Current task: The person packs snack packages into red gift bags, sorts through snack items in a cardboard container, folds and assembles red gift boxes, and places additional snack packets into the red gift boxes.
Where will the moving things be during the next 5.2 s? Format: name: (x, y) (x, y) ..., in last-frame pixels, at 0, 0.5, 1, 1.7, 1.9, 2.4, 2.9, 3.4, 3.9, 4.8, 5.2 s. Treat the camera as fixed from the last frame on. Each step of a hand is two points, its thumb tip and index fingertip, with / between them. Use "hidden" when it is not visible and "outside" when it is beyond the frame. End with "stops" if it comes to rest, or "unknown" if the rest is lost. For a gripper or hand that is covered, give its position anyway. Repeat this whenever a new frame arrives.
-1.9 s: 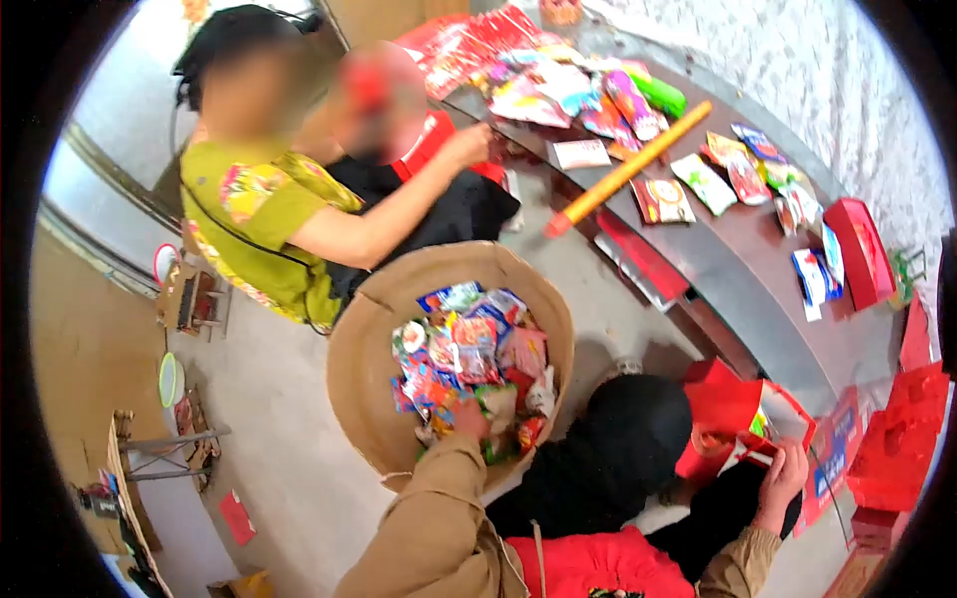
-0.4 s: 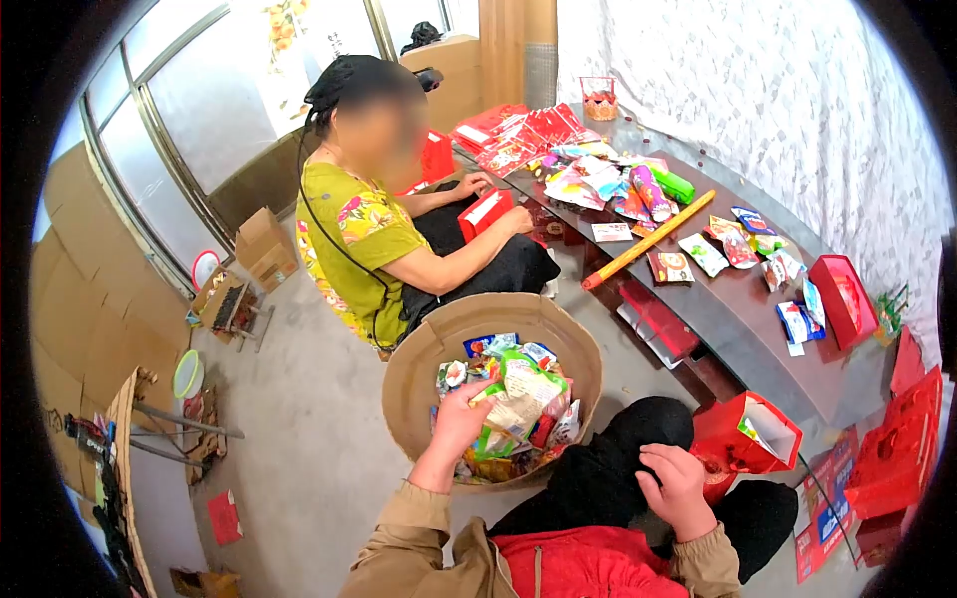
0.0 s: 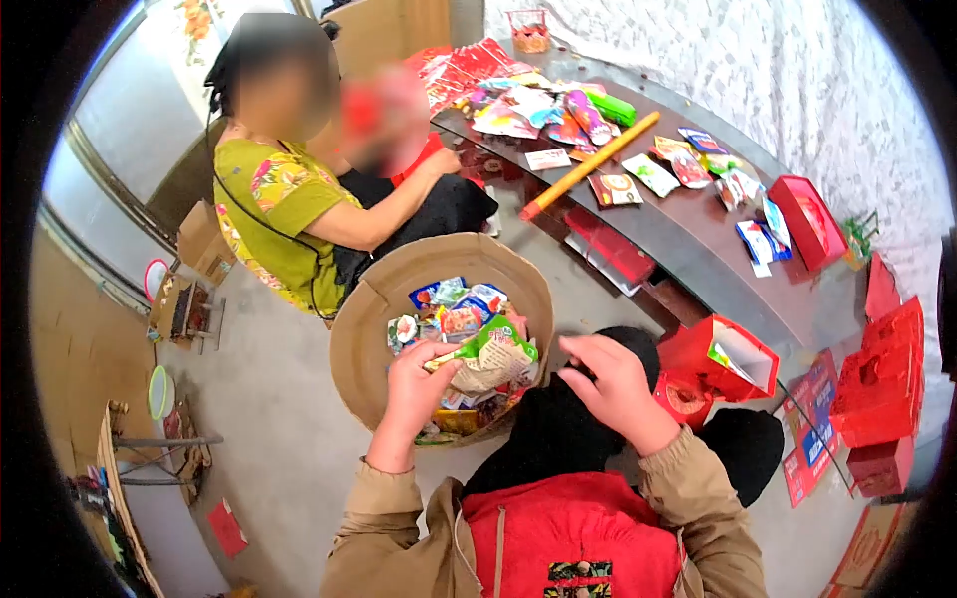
green and cream snack packet: (490, 357) (503, 375) (503, 386) (705, 214) stops
white yam chip bag: (526, 363) (526, 363) (526, 363) (526, 363) (526, 363) (526, 363) (526, 363) (508, 371) (477, 319) (520, 348) (530, 324)
left hand: (458, 363)/(454, 350) (466, 373)/(463, 368) (473, 386)/(473, 376) (485, 417)/(484, 405) (471, 411)/(470, 396) (497, 395)/(501, 367) (528, 371)/(530, 361) (501, 377)/(491, 367) (451, 329)/(451, 321) (440, 352)/(448, 353) (484, 406)/(473, 397)
right hand: (565, 375)/(566, 345) (550, 347)/(554, 345) (543, 360)/(547, 354) (653, 301)/(650, 291) (594, 336)/(596, 326) (587, 341)/(589, 331) (592, 344)/(594, 334) (600, 345)/(603, 336) (595, 345)/(596, 342) (578, 381)/(587, 325) (580, 372)/(583, 340)

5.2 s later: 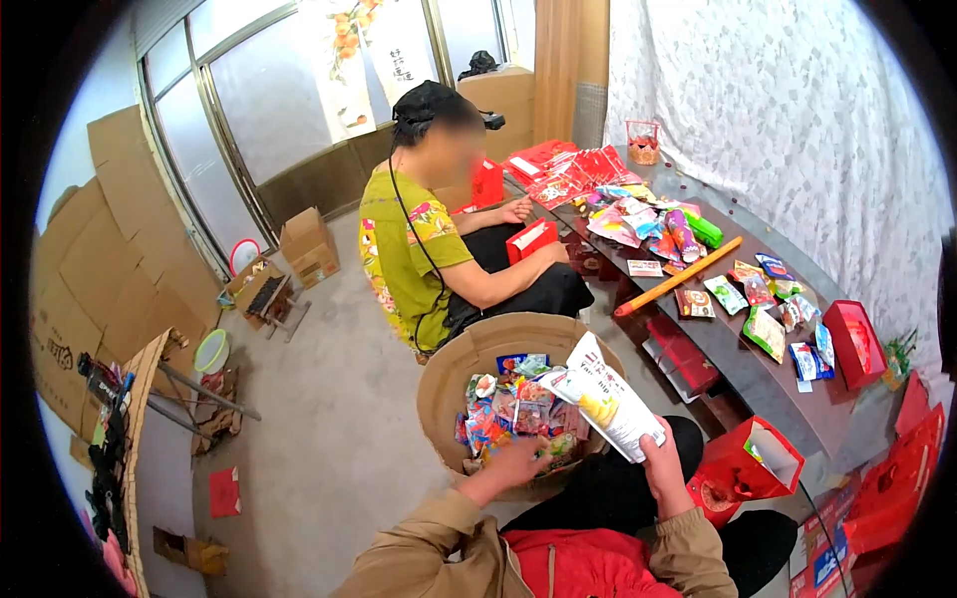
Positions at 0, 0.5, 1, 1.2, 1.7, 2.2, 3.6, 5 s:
white yam chip bag: (607, 398) (605, 405) (597, 416) (589, 415) (749, 410) (849, 417) stops
bunch of blue and orange snack packets: hidden hidden hidden hidden hidden hidden (499, 436) (528, 461)
left hand: (552, 455)/(543, 447) (555, 470)/(541, 471) (556, 471)/(539, 476) (553, 476)/(542, 473) (550, 451)/(544, 449) (550, 452)/(542, 451) (505, 443)/(504, 443) (522, 466)/(522, 457)
right hand: (642, 437)/(648, 415) (637, 449)/(646, 425) (630, 458)/(640, 432) (629, 454)/(640, 428) (773, 453)/(789, 440) (836, 460)/(837, 457) (821, 463)/(821, 461) (821, 467)/(822, 465)

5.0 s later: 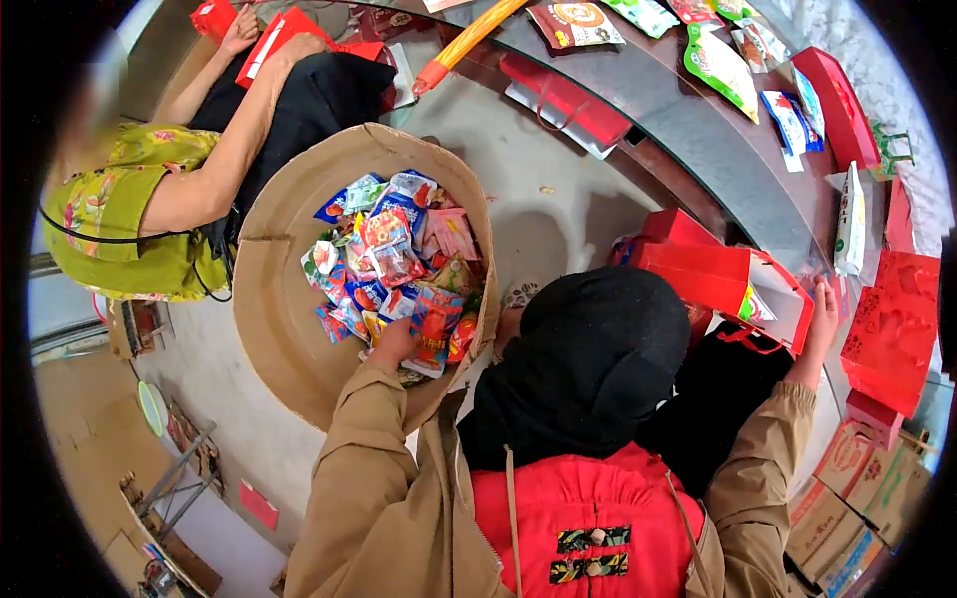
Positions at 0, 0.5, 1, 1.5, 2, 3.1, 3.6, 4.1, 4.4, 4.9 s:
bunch of blue and orange snack packets: (423, 321) (423, 283) (400, 296) (393, 289) (397, 292) (396, 311) (374, 269) (757, 44) (803, 178) (803, 178)
left hand: (418, 335)/(413, 322) (417, 296)/(411, 286) (400, 306)/(388, 302) (395, 294)/(363, 288) (382, 290)/(373, 273) (375, 317)/(368, 307) (362, 306)/(356, 276) (804, 101)/(766, 54) (754, 203)/(727, 153) (637, 231)/(622, 206)
right hand: (821, 285)/(818, 276) (821, 284)/(818, 276) (819, 283)/(817, 276) (819, 284)/(817, 277) (820, 286)/(818, 281) (812, 285)/(810, 277) (813, 297)/(812, 285) (815, 302)/(815, 290) (811, 292)/(813, 275) (813, 276)/(800, 264)

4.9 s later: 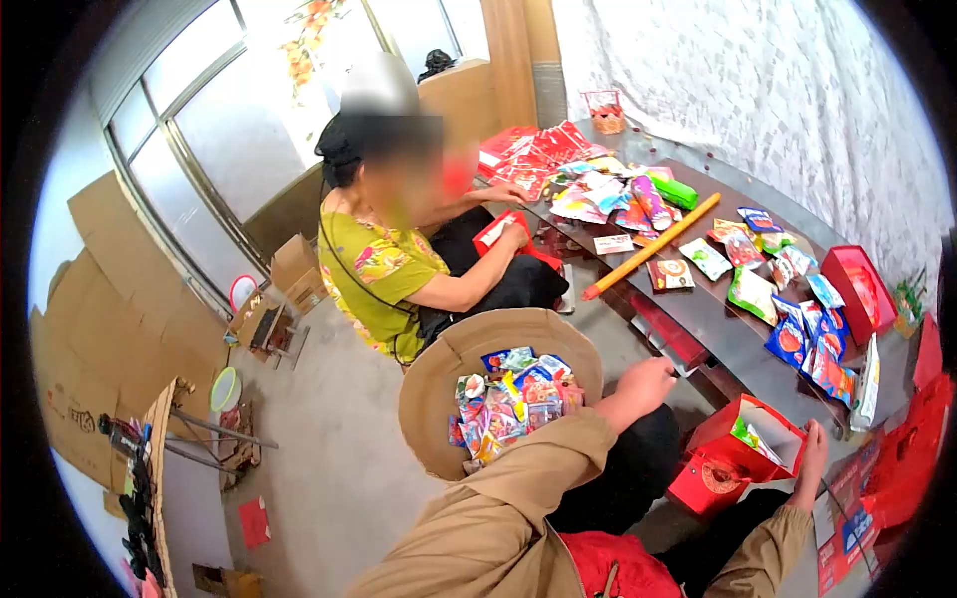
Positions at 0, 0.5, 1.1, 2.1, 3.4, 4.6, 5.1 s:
right hand: (815, 423)/(808, 422) (820, 427)/(811, 427) (818, 426)/(809, 429) (817, 426)/(809, 428) (816, 425)/(808, 430) (828, 432)/(821, 430) (821, 447)/(816, 445)

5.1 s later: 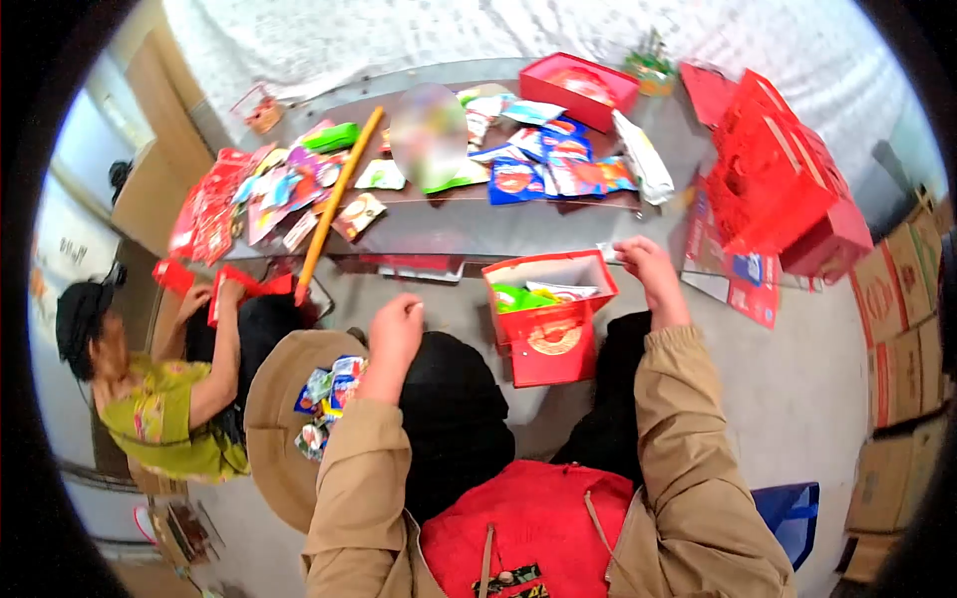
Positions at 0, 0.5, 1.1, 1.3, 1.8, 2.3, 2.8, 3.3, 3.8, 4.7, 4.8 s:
white yam chip bag: (643, 157) (643, 157) (643, 157) (643, 157) (643, 157) (643, 157) (643, 157) (643, 157) (643, 157) (583, 138) (575, 130)
red paper gift bag: (549, 293) (549, 293) (540, 300) (537, 301) (696, 131) (690, 104) (690, 98) (709, 105) (729, 110) stops
left hand: (420, 306)/(418, 304) (460, 287)/(455, 280) (514, 314)/(509, 277) (498, 309)/(483, 262) (460, 302)/(450, 269) (485, 304)/(476, 268) (498, 306)/(491, 267) (499, 299)/(492, 260) (504, 298)/(496, 259) (493, 300)/(484, 261) (493, 302)/(483, 265)
right hand: (625, 246)/(619, 248) (612, 258)/(608, 255) (595, 295)/(590, 283) (590, 298)/(588, 292) (782, 186)/(790, 190) (720, 105)/(728, 99) (643, 138)/(645, 125) (664, 119)/(674, 118) (674, 137)/(682, 132) (597, 169)/(600, 140) (590, 161)/(598, 132)

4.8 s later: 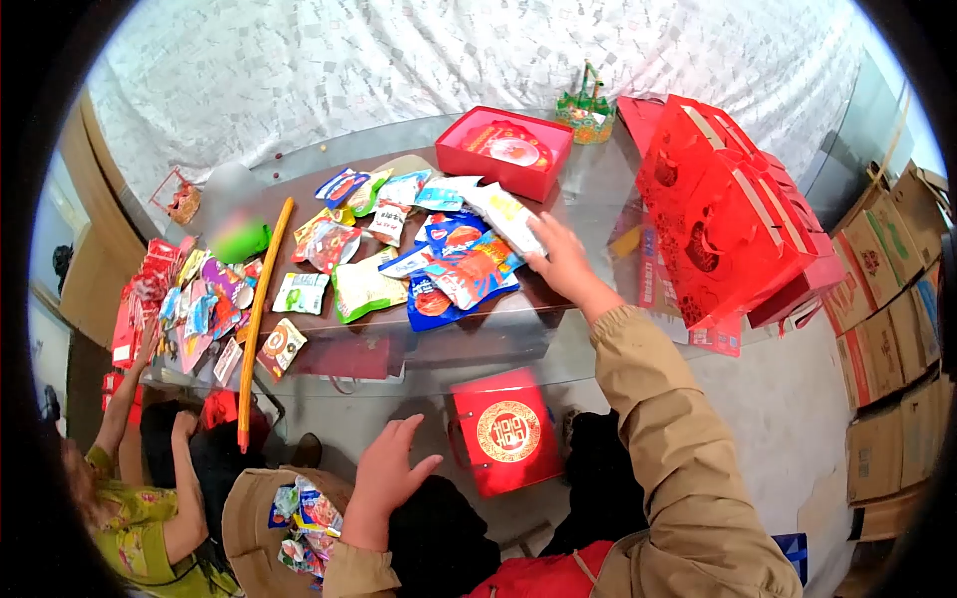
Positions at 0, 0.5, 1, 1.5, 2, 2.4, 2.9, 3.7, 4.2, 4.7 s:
left hand: (439, 461)/(420, 420) (426, 466)/(404, 429) (410, 476)/(386, 443) (398, 480)/(374, 451) (387, 482)/(363, 452) (385, 481)/(361, 454) (388, 480)/(364, 451) (388, 480)/(362, 453) stops
right hand: (527, 258)/(533, 219) (558, 350)/(553, 313) (556, 359)/(554, 325) (559, 353)/(562, 319) (562, 360)/(563, 326) (567, 402)/(568, 372) (602, 361)/(580, 362) (610, 372)/(591, 364) (602, 365)/(585, 358) (593, 360)/(577, 357)

